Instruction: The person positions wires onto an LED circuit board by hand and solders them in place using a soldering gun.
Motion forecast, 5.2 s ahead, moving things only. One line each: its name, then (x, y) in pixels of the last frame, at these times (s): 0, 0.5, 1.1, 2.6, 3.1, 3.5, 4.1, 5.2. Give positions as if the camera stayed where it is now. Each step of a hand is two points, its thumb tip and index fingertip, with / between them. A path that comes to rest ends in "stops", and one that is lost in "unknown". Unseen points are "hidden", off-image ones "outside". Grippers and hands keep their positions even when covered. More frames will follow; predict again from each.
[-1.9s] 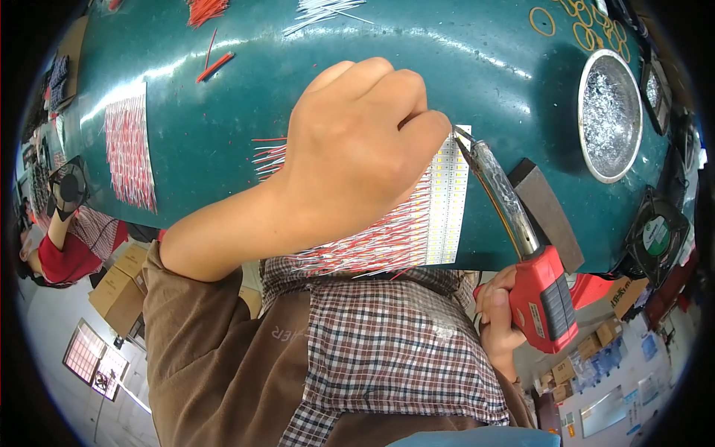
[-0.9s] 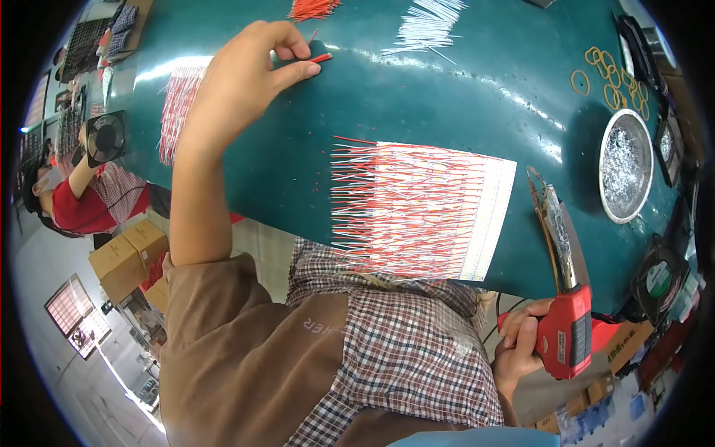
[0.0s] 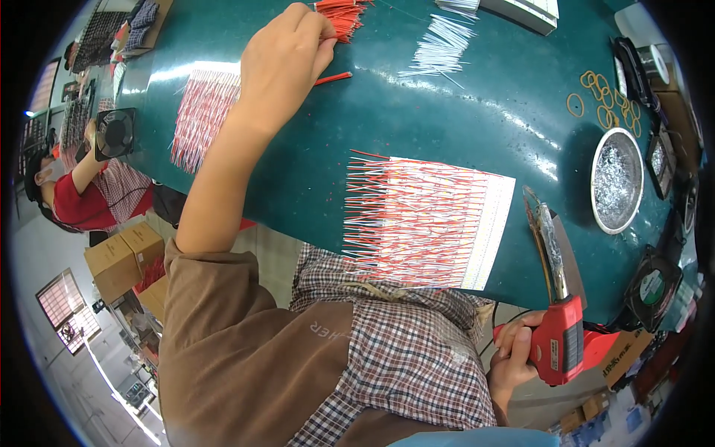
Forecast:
red soldering gun: (561, 320) (563, 319) (585, 315) (550, 332) (541, 329) (545, 332) (541, 338) (541, 338)
small bunch of red wires: (334, 37) (321, 35) (488, 202) (496, 188) (494, 190) stops
left hand: (336, 37)/(331, 28) (322, 41)/(317, 34) (467, 205)/(472, 201) (455, 194)/(485, 181) (450, 194)/(484, 182) (450, 195)/(480, 182) (447, 197)/(481, 188) (450, 203)/(481, 191)
right hand: (523, 324)/(528, 316) (525, 323)/(529, 318) (531, 323)/(544, 299) (502, 337)/(518, 319) (498, 333)/(502, 328) (503, 333)/(507, 334) (498, 340)/(507, 327) (497, 337)/(501, 339)

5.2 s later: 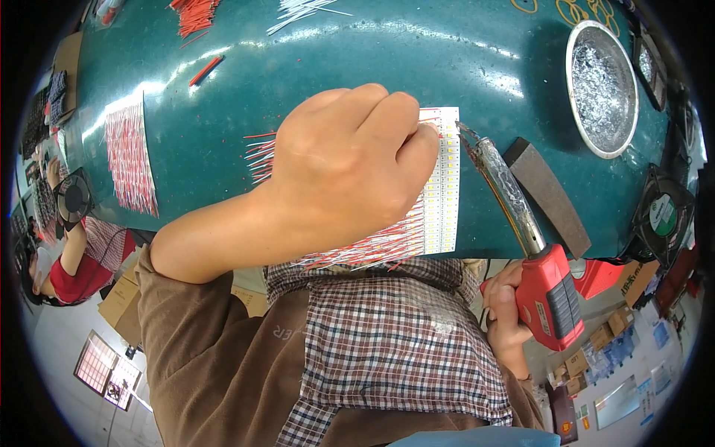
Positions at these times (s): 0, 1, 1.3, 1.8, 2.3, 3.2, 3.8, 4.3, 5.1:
red soldering gun: (544, 279) (539, 280) (538, 275) (547, 276) (553, 277) (554, 271) (541, 212) (570, 217) (579, 204)
small bunch of red wires: (431, 126) (432, 128) (433, 125) (434, 123) (453, 132) (456, 133) (464, 218) (469, 226) (475, 220)
left hand: (395, 150)/(427, 127) (401, 151)/(424, 134) (403, 145)/(425, 131) (401, 145)/(426, 125) (413, 130)/(429, 119) (418, 137)/(442, 126) (456, 228)/(450, 211) (460, 242)/(455, 236) (462, 231)/(452, 230)
right hand: (495, 285)/(500, 286) (495, 289)/(497, 280) (495, 285)/(495, 287) (501, 282)/(506, 282) (503, 284)/(510, 279) (503, 279)/(509, 265) (460, 220)/(497, 203) (467, 235)/(523, 204) (470, 231)/(529, 186)

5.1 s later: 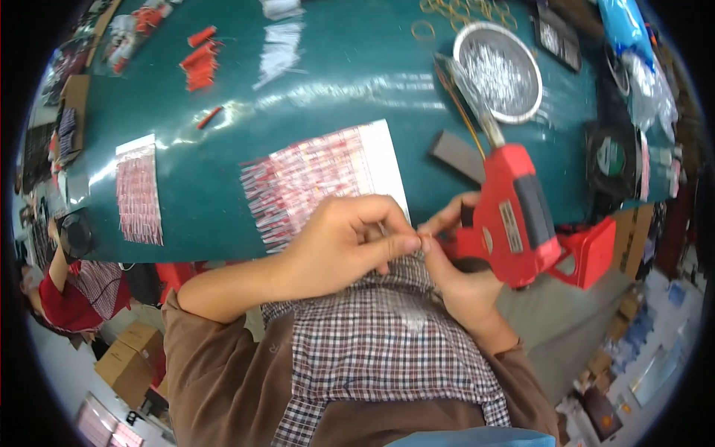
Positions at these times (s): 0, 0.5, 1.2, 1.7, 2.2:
red soldering gun: (508, 196) (492, 189) (515, 192) (522, 205) (537, 214)
small bunch of red wires: (420, 235) (422, 217) (420, 223) (419, 246) (415, 235)
left hand: (410, 245)/(403, 247) (399, 225)/(405, 218) (414, 230)/(409, 228) (406, 256)/(403, 251) (396, 240)/(397, 230)
right hand: (421, 246)/(457, 194) (419, 247)/(447, 197) (425, 235)/(465, 189) (431, 244)/(471, 201) (445, 247)/(484, 205)

